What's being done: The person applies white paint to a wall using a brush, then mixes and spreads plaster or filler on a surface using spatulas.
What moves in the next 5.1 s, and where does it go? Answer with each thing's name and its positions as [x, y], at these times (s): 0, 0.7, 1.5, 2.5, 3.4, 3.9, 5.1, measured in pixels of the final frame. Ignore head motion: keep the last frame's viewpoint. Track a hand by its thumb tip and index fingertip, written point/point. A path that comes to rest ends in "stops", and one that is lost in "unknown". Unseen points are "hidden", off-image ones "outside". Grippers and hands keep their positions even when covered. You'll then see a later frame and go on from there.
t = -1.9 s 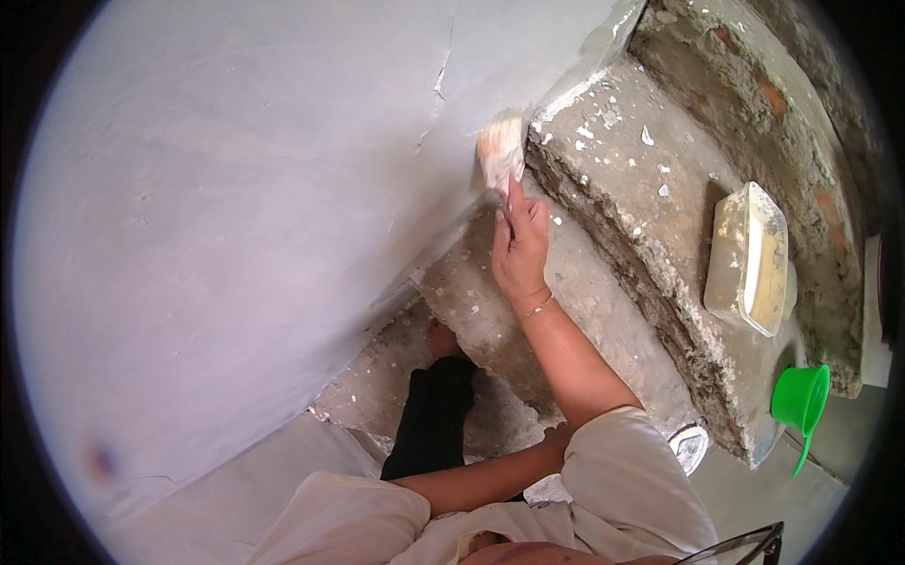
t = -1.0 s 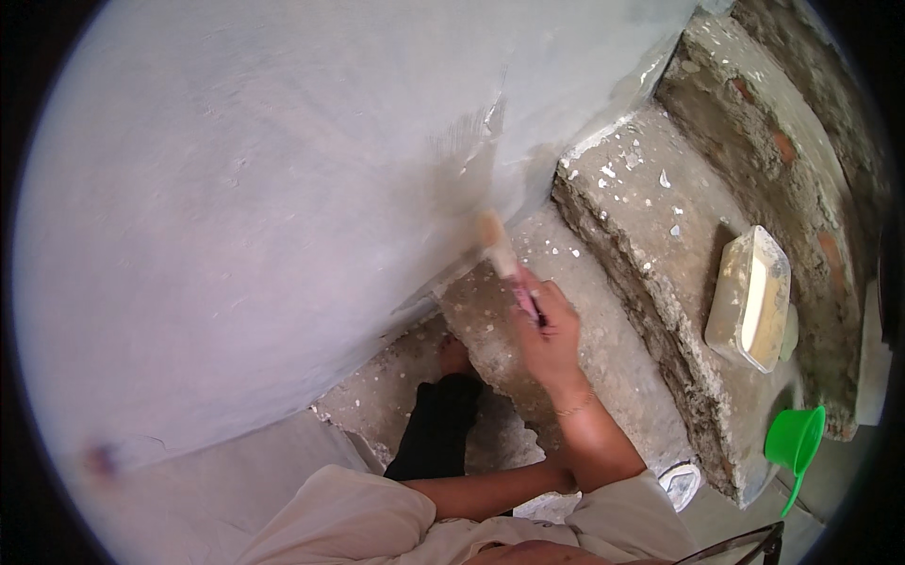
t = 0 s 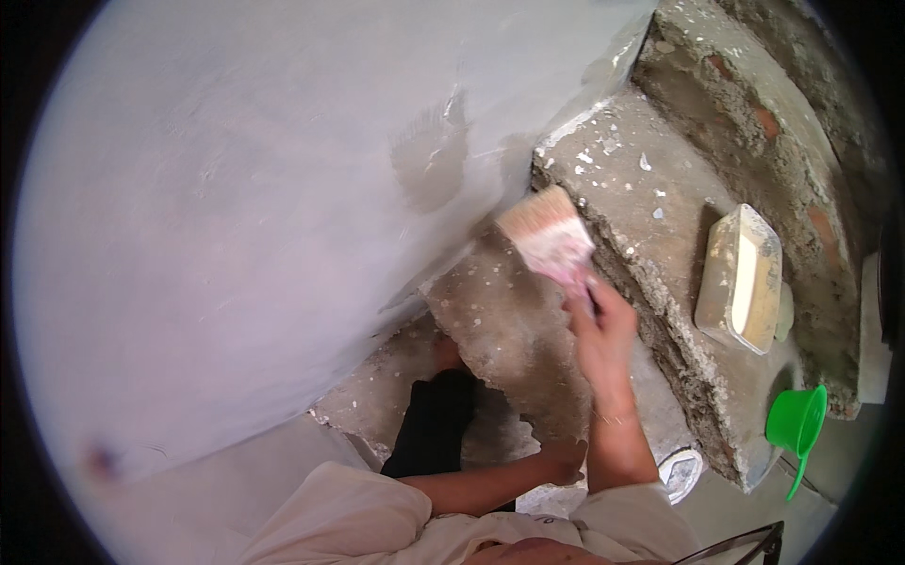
pink-handled paintbrush: [556, 249] [759, 267] [799, 305] [629, 268] [477, 139] [440, 267] [567, 99]
right hand: [569, 287]/[570, 271] [777, 292]/[776, 294] [795, 334]/[789, 333] [636, 303]/[627, 294] [505, 206]/[508, 165] [490, 304]/[471, 270] [588, 175]/[593, 134]

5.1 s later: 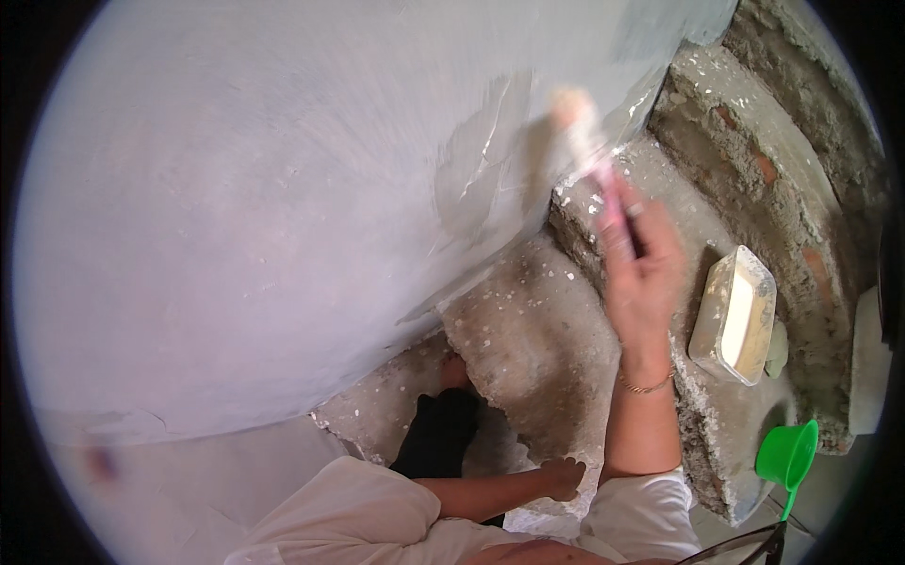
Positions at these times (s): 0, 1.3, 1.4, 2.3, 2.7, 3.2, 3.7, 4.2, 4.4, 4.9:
pink-handled paintbrush: [588, 147] [510, 249] [513, 232] [490, 240] [441, 284] [484, 254] [489, 290] [573, 244] [589, 327] [780, 371]
left hand: [573, 496]/[577, 470] [574, 497]/[581, 472] [578, 497]/[588, 474] [575, 498]/[581, 471] [579, 500]/[593, 479] [573, 494]/[589, 480] [573, 498]/[585, 481] [566, 503]/[579, 479] [565, 501]/[573, 477] [565, 505]/[566, 480]
right hand: [600, 212]/[607, 178] [533, 289]/[532, 257] [525, 285]/[528, 247] [528, 285]/[514, 257] [465, 322]/[455, 300] [523, 292]/[510, 271] [508, 314]/[505, 297] [574, 292]/[577, 272] [593, 370]/[599, 347] [759, 413]/[778, 397]

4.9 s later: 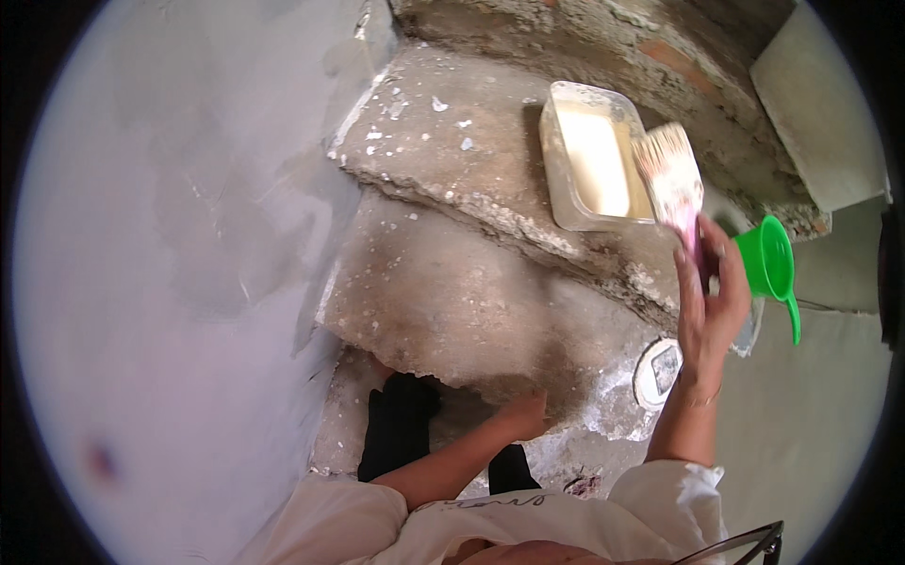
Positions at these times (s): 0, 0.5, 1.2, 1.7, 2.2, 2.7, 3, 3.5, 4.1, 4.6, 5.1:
pink-handled paintbrush: [677, 194] [620, 121] [603, 108] stops
round white lid: [659, 373] [659, 373] [659, 373] [659, 373] [659, 373] [658, 373] [645, 376] [652, 382] [684, 272] [673, 268] [673, 268]
flat rectangular scraper blade: [665, 370] [665, 370] [665, 370] [665, 370] [665, 370] [665, 370] [665, 370] [665, 370] [665, 370] [673, 263] [668, 259]
left hand: [553, 425]/[542, 401] [548, 424]/[536, 394] [551, 423]/[538, 394] [551, 421]/[537, 390] [551, 421]/[538, 394] [547, 423]/[537, 397] [549, 422]/[539, 398] [545, 388]/[533, 373] stops
right hand: [683, 251]/[697, 222] [641, 162]/[645, 133] [655, 161]/[662, 131] [610, 397]/[612, 388] [684, 381]/[681, 380] [672, 377]/[671, 378] [649, 391]/[650, 388] [660, 399]/[659, 392] [685, 319]/[670, 320] [678, 276]/[705, 261] [668, 287]/[701, 248]

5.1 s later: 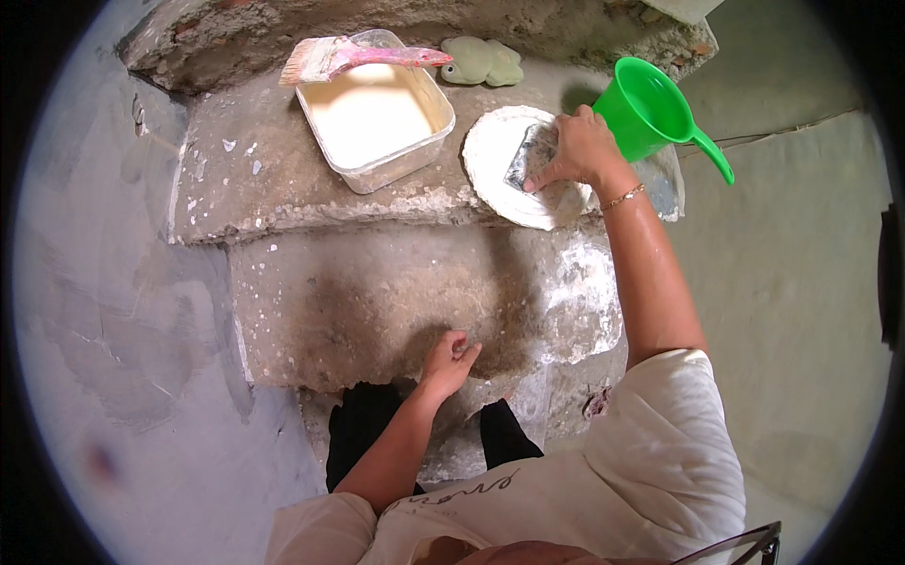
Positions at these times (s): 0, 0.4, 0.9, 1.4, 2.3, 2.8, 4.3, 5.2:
flat rectangular scraper blade: [534, 158] [562, 146] [554, 178] [551, 188] [554, 182] [545, 194] stops
left hand: [478, 345]/[462, 335] [478, 345]/[462, 336] [477, 348]/[463, 336] [479, 348]/[465, 337] [479, 349]/[464, 339] [477, 348]/[464, 338] [441, 337]/[434, 330] [421, 356]/[388, 323]
right hand: [538, 188]/[562, 129] [577, 141]/[593, 128] [589, 205]/[587, 199] [576, 219]/[575, 208] [578, 217]/[576, 207] [564, 235]/[572, 225] [551, 298]/[554, 272] [555, 389]/[558, 375]

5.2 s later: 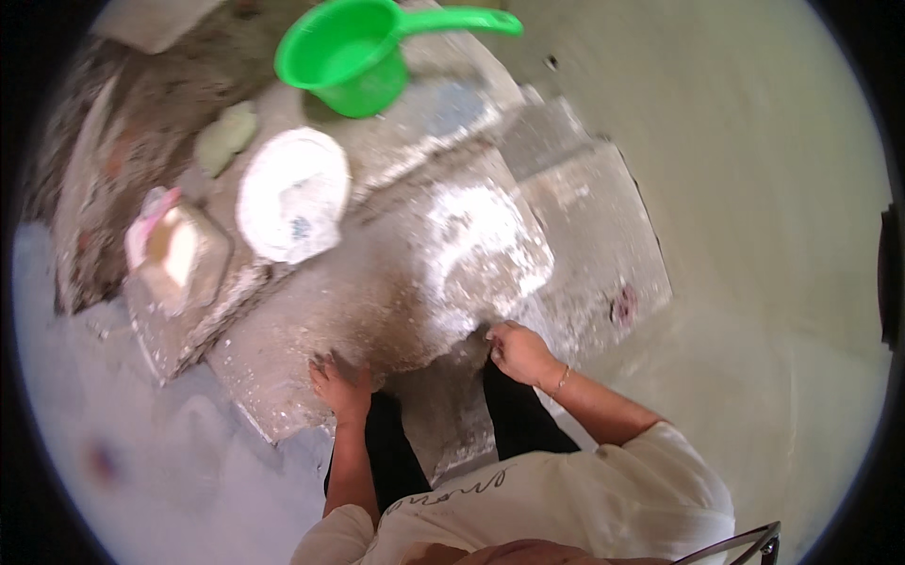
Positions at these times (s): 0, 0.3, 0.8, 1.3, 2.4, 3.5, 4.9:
round can of white filler: hidden hidden hidden [539, 224] [539, 224] [520, 234] [501, 236]
left hand: [365, 367]/[325, 354] [334, 356]/[308, 345] [358, 391]/[322, 371] [378, 359]/[319, 359] [371, 362]/[343, 366] [364, 368]/[341, 366] [384, 351]/[338, 349]
right hand: [493, 352]/[491, 335] [467, 273]/[491, 231] [474, 287]/[499, 245] [508, 249]/[546, 232] [552, 257]/[565, 248] [514, 255]/[518, 250] [542, 289]/[544, 281]

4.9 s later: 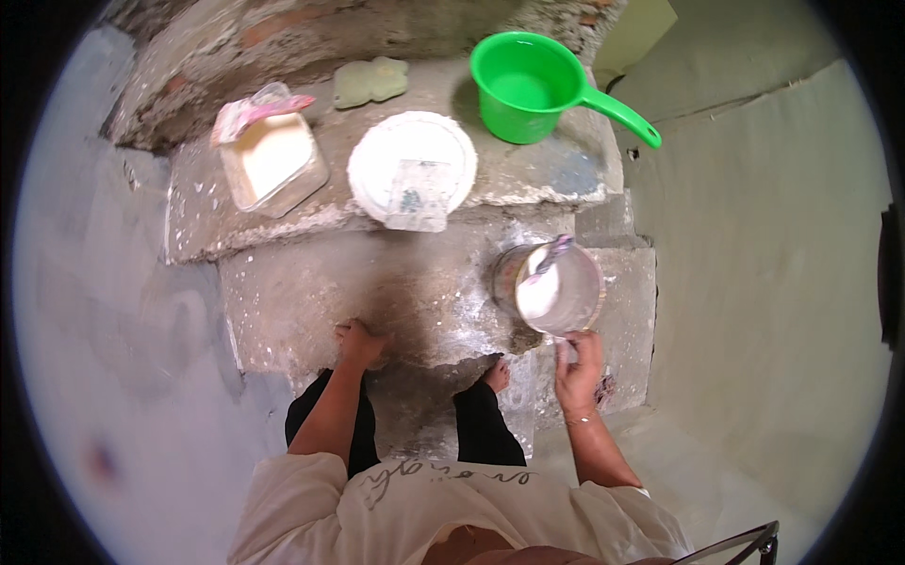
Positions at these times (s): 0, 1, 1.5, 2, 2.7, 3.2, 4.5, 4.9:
flat rectangular scraper blade: [419, 195] [419, 195] [420, 196] [399, 194] [385, 214] [380, 194] [384, 185] [341, 170]
round can of white filler: [552, 288] [516, 288] stops
purple-handled putty knife: [549, 258] [525, 269] [567, 287] [573, 260] [530, 205] [515, 235] [495, 203] [479, 222]
left hand: [391, 339]/[347, 319] [393, 213]/[395, 222] [404, 216]/[405, 220] [405, 224]/[410, 218] [413, 241]/[412, 237] [419, 216]/[417, 202] [416, 210]/[414, 192] [387, 193]/[389, 177]
right hand: [566, 345]/[571, 339] [505, 262]/[500, 274] [556, 334]/[556, 296] [527, 303]/[532, 283] [459, 234]/[457, 234] [470, 289]/[467, 247] [472, 224]/[463, 191] [466, 269]/[455, 226]

